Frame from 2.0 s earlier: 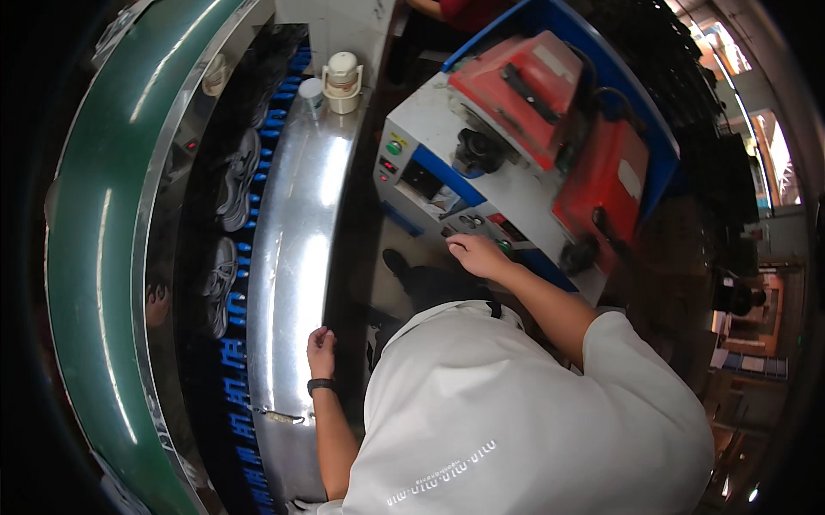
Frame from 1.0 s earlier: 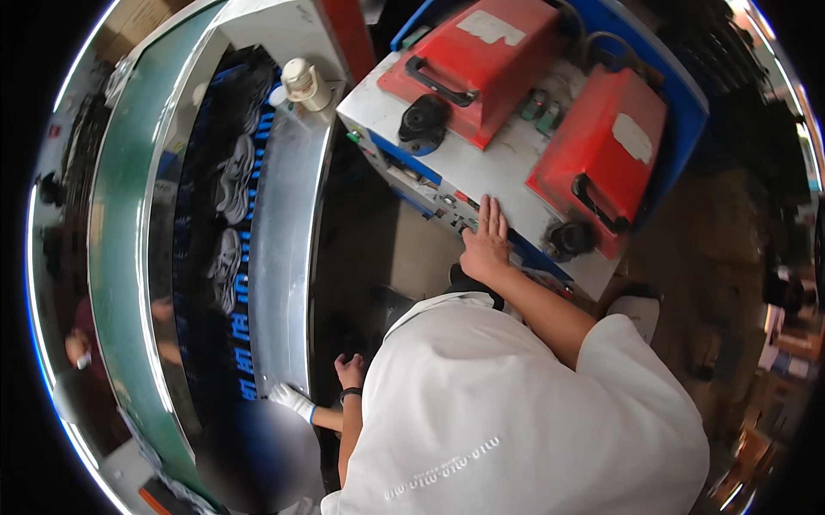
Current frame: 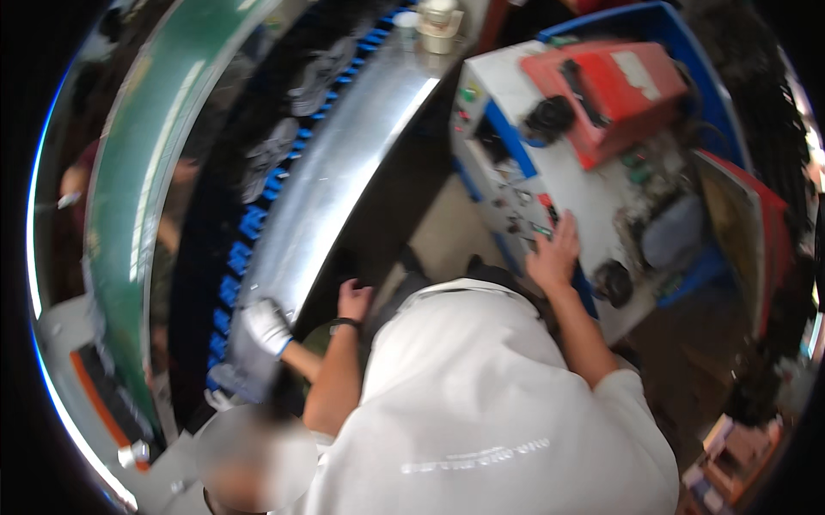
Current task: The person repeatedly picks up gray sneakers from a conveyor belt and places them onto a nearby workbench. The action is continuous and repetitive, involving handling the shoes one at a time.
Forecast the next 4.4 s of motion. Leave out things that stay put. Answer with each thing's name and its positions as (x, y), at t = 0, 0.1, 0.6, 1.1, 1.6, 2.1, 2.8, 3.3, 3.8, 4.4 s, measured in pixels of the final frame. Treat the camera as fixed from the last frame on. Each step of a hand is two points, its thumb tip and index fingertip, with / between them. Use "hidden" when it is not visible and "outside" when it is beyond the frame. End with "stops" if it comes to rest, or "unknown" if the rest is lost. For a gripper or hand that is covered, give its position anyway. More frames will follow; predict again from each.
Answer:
gray sneaker: (673, 232) (673, 232) (675, 228) (649, 218) (335, 209) hidden hidden hidden hidden hidden
left hand: (368, 288)/(353, 278) (359, 288)/(351, 283) (347, 284)/(344, 283) (386, 266)/(377, 268) (333, 235)/(332, 225) (212, 243)/(197, 246) (207, 237)/(196, 242) (233, 246)/(212, 249) (355, 297)/(335, 274) (317, 265)/(290, 247)
right hand: (534, 252)/(540, 233) (544, 250)/(550, 225) (648, 231)/(682, 239) (670, 288)/(663, 247) (401, 238)/(381, 192) (428, 192)/(420, 195) (435, 191)/(429, 199) (461, 182)/(452, 186) (498, 188)/(491, 180) (555, 205)/(571, 209)

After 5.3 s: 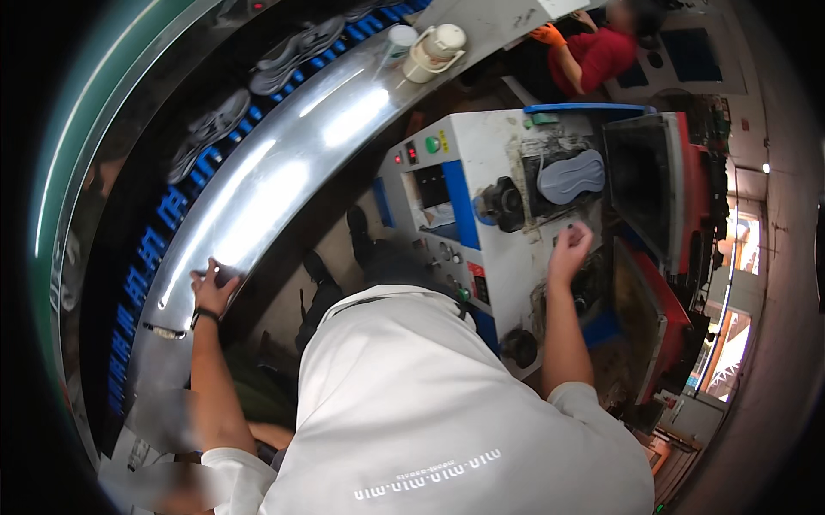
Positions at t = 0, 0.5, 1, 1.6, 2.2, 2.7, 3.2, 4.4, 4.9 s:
gray sneaker: (571, 176) (580, 192) (330, 190) (146, 222) (151, 206) stops
left hand: (236, 283)/(209, 257) (254, 342)/(229, 323) (328, 223)/(328, 199) (149, 248)/(132, 245) (229, 262)/(199, 257) (225, 253)/(196, 249) (224, 256)/(196, 251) stops
right hand: (564, 227)/(574, 224) (591, 190)/(596, 184) (384, 250)/(367, 158) (314, 158)/(308, 131) (315, 156)/(308, 129) (313, 148)/(308, 123) stops

